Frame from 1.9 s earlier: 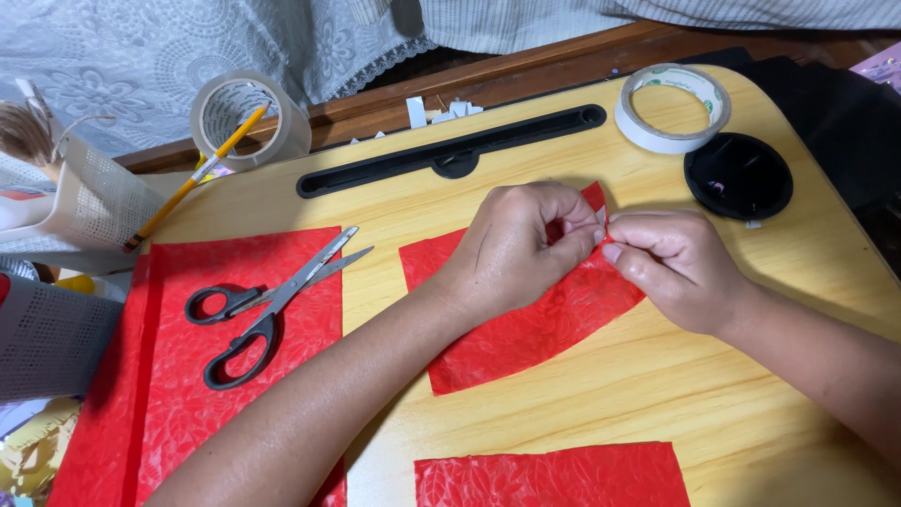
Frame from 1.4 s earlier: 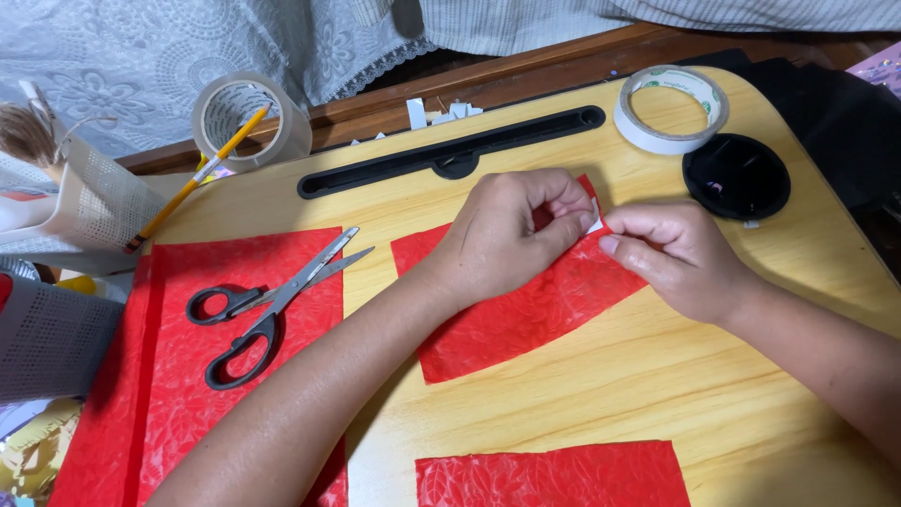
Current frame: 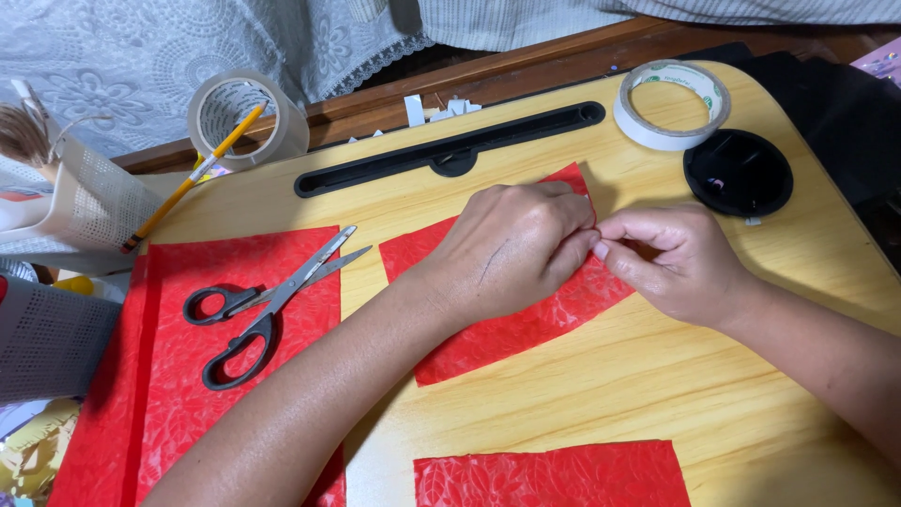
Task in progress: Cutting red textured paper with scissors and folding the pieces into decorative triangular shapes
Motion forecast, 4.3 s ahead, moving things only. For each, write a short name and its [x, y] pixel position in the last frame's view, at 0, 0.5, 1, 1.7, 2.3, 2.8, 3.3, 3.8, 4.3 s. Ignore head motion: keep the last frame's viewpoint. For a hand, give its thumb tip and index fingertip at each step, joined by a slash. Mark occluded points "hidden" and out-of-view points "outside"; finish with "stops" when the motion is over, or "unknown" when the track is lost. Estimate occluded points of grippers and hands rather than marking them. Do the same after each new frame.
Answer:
red textured paper rectangle: [512, 287] [512, 281] [512, 269] [518, 289] [522, 284] [563, 214] [543, 249] [602, 152] [621, 162]
white tape backing strip: hidden [589, 212] [584, 203] [566, 202] hidden hidden hidden hidden hidden
left hand: [588, 234]/[571, 240] [566, 238]/[563, 258] [583, 240]/[558, 243] [556, 197]/[554, 205] [353, 114]/[356, 134] [504, 215]/[514, 169] [487, 212]/[500, 191] [439, 31]/[447, 72] [462, 51]/[472, 146]
right hand: [597, 247]/[593, 254] [597, 246]/[594, 250] [600, 248]/[602, 263] [603, 240]/[597, 254] [614, 227]/[607, 246] [666, 191]/[650, 186] [676, 148]/[595, 169] [697, 139]/[652, 108] [707, 179]/[670, 164]

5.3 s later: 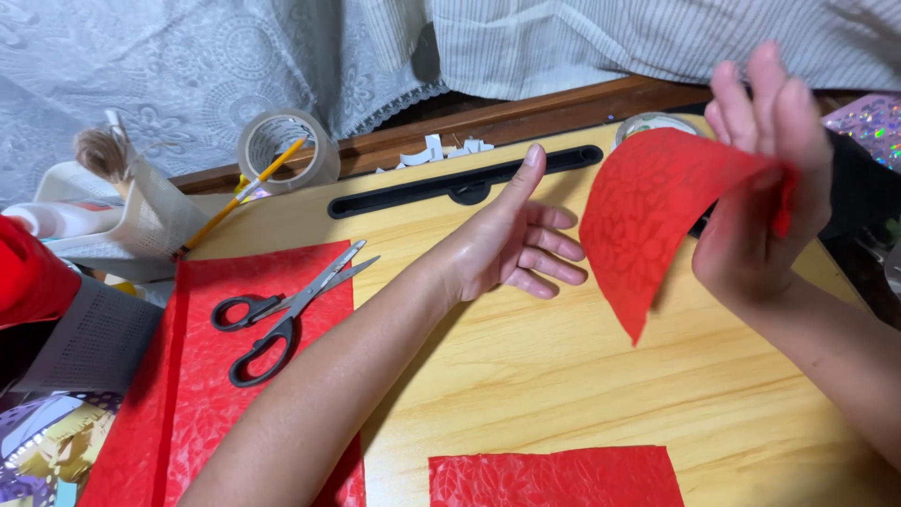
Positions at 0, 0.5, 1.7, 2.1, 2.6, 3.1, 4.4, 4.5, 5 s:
red textured paper rectangle: [662, 194] [689, 128] [522, 203] [512, 233] [505, 246] [522, 274] [510, 264] [510, 266] [513, 279]
left hand: [531, 149]/[581, 227] [516, 144]/[594, 285] [511, 136]/[517, 143] [505, 233]/[507, 230] [494, 250]/[502, 242] [499, 273]/[515, 261] [497, 275]/[507, 257] [495, 277]/[505, 259] [488, 290]/[495, 268]
right hand: [759, 168]/[796, 93] [795, 106]/[823, 22] [591, 215]/[570, 209] [586, 252]/[575, 201] [601, 238]/[599, 194] [624, 250]/[619, 230] [622, 236]/[612, 232] stops

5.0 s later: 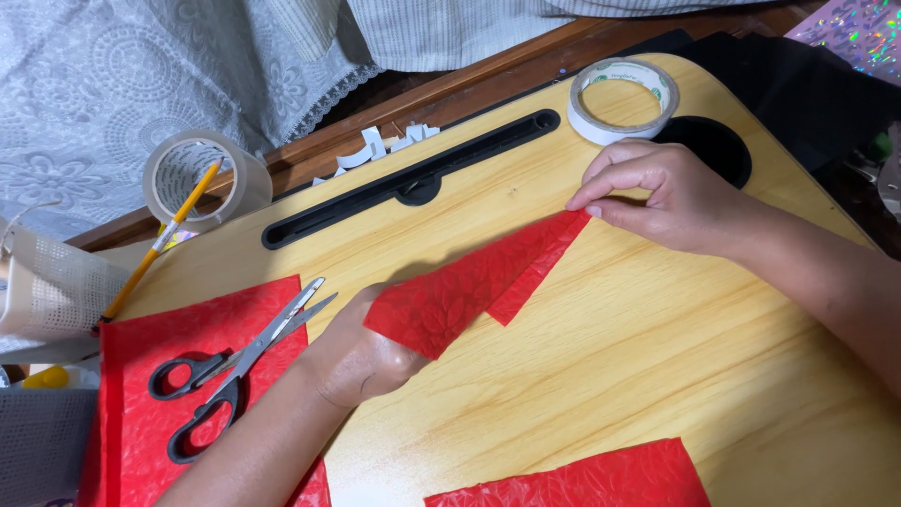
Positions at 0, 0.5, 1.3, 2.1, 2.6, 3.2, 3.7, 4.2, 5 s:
red textured paper rectangle: [476, 279] [479, 279] [459, 274] [521, 289] [502, 286] [523, 232] [481, 255] [469, 259] [453, 272]
left hand: [448, 300]/[451, 274] [447, 310]/[448, 283] [447, 300]/[441, 271] [411, 264]/[420, 218] [447, 283]/[451, 225] [331, 190]/[432, 286] [406, 226]/[424, 243] [406, 236]/[427, 236] [417, 289]/[437, 296]
right hand: [591, 210]/[576, 210] [589, 211]/[574, 211] [599, 216]/[576, 215] [611, 219]/[616, 108] [578, 227]/[544, 196] [585, 185]/[571, 181] [588, 206]/[568, 191] [564, 237]/[559, 208] [560, 237]/[556, 224]

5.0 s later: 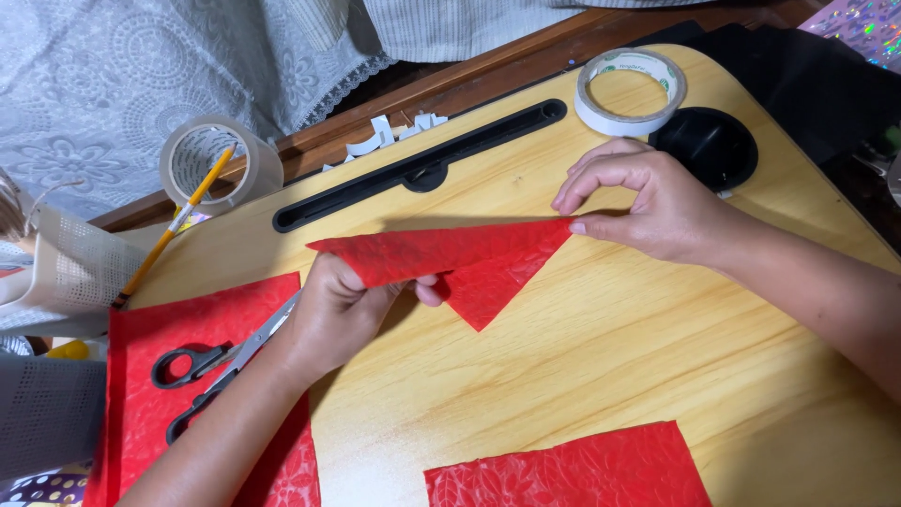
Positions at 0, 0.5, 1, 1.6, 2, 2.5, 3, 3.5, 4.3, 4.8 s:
red textured paper rectangle: [462, 259] [450, 277] [511, 336] [415, 222] [407, 262] [443, 247] [434, 238] [451, 269] [464, 292] [466, 290]
left hand: [427, 274]/[446, 281] [434, 307]/[439, 318] [435, 328]/[461, 286] [404, 292]/[438, 292] [396, 309]/[443, 318] [402, 275]/[420, 277] [417, 257]/[448, 283] [436, 306]/[451, 279] [435, 329]/[432, 326] [453, 331]/[462, 300]
right hand: [569, 228]/[565, 214] [574, 229]/[571, 218] [571, 233]/[551, 205] [557, 228]/[584, 113] [585, 398]/[509, 198] [546, 289]/[520, 288] [564, 219]/[551, 204] [596, 233]/[573, 219] [603, 228]/[593, 228] [606, 226]/[593, 227]

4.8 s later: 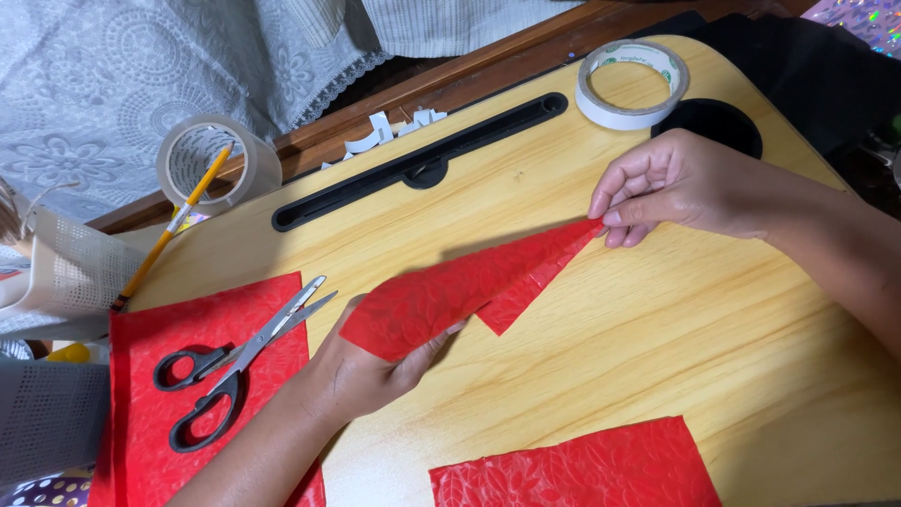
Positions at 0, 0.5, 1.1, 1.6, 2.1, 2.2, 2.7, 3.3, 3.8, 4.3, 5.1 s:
left hand: [455, 329]/[463, 297] [446, 344]/[462, 322] [434, 332]/[438, 338] [477, 364]/[473, 293] [455, 328]/[449, 318] [457, 325]/[451, 317] [458, 324]/[453, 315] [440, 332]/[423, 343] [438, 332]/[431, 339] [440, 331]/[426, 336] [444, 322]/[440, 310]
right hand: [608, 220]/[594, 221] [609, 217]/[594, 220] [611, 219]/[599, 220] [608, 220]/[596, 220] [620, 215]/[601, 221] [622, 212]/[600, 220] [542, 462]/[521, 341] [537, 467]/[513, 338] [621, 212]/[613, 196] [598, 220]/[591, 218] [609, 214]/[601, 212]

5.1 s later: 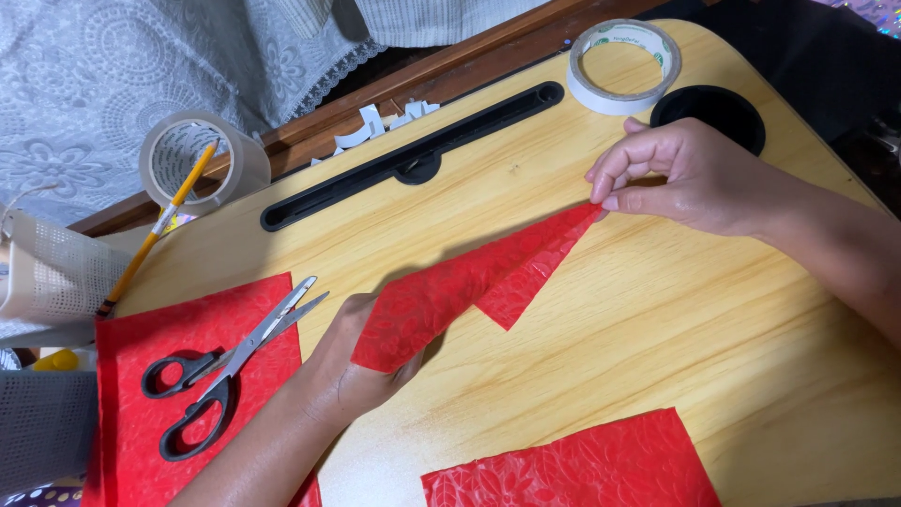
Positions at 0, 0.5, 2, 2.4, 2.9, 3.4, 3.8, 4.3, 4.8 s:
red textured paper rectangle: [467, 279] [466, 273] [480, 254] [478, 192] [448, 135] [375, 108] [443, 233] [478, 257] [489, 269]
left hand: [439, 319]/[435, 307] [436, 315]/[439, 297] [427, 250]/[443, 250] [446, 175]/[466, 174] [413, 156]/[435, 141] [356, 149]/[367, 164] [387, 221]/[379, 212] [452, 286]/[451, 251] [459, 266]/[489, 269]
right hand: [606, 206]/[599, 204] [607, 205]/[597, 200] [508, 292]/[473, 264] [523, 210]/[482, 237] [549, 142]/[485, 208] [556, 122]/[533, 102] [577, 234]/[560, 250] [586, 266]/[597, 299] [609, 269]/[624, 302]

